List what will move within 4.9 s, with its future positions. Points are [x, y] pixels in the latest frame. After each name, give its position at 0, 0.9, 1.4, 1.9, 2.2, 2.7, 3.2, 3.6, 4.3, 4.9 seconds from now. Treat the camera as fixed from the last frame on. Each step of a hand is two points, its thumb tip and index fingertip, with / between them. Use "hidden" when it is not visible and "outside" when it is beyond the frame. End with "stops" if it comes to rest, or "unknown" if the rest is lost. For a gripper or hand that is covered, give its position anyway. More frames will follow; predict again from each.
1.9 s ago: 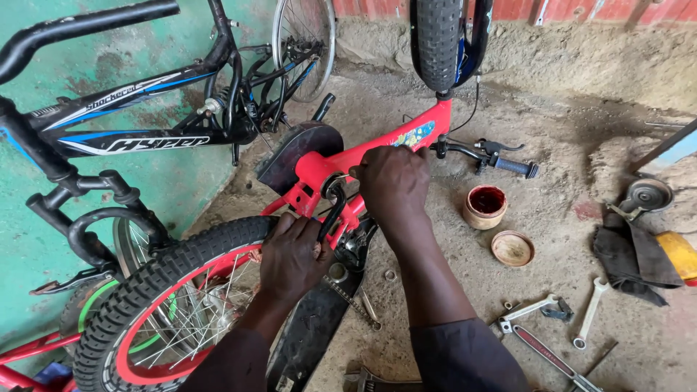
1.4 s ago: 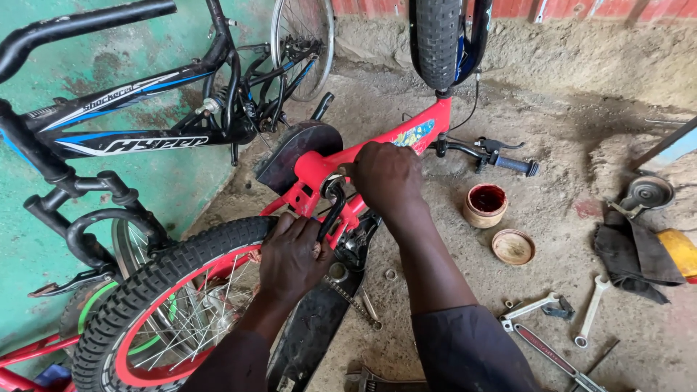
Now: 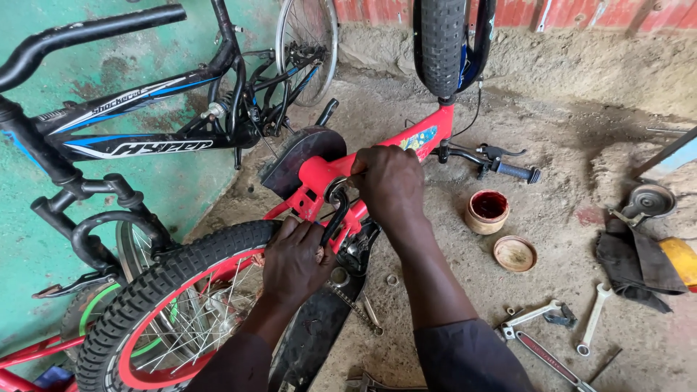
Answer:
thin metal pin tool: [345, 180] [345, 181] [341, 182] [341, 180] [357, 181] [357, 334] [357, 334] [357, 334] hidden hidden
right hand: [359, 179]/[357, 177] [350, 177]/[359, 176] [348, 179]/[356, 186] [353, 174]/[362, 179] [371, 178]/[387, 177] [363, 229]/[372, 222] [334, 203]/[343, 201] [355, 209]/[348, 195] [341, 214]/[347, 195] [326, 225]/[326, 210]

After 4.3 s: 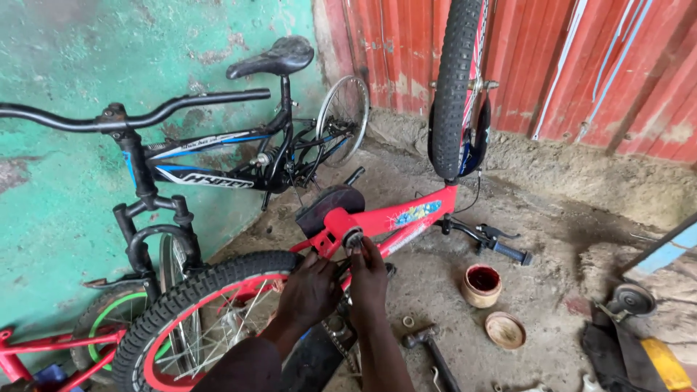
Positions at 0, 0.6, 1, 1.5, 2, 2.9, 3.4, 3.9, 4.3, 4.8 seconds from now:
right hand: [356, 256]/[362, 242] [343, 263]/[344, 252] [354, 254]/[359, 239] [352, 258]/[357, 249] [347, 256]/[354, 235] [345, 261]/[341, 251] [351, 252]/[360, 237] [350, 253]/[362, 241] [341, 256]/[347, 243] [349, 251]/[358, 236]

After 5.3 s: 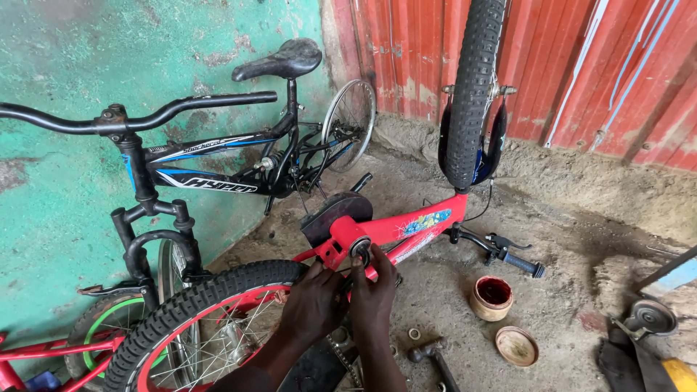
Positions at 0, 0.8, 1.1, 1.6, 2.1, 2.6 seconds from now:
right hand: [357, 263]/[373, 248] [356, 263]/[368, 248] [344, 272]/[349, 261] [357, 261]/[363, 244] [358, 261]/[368, 249] [357, 263]/[366, 250]

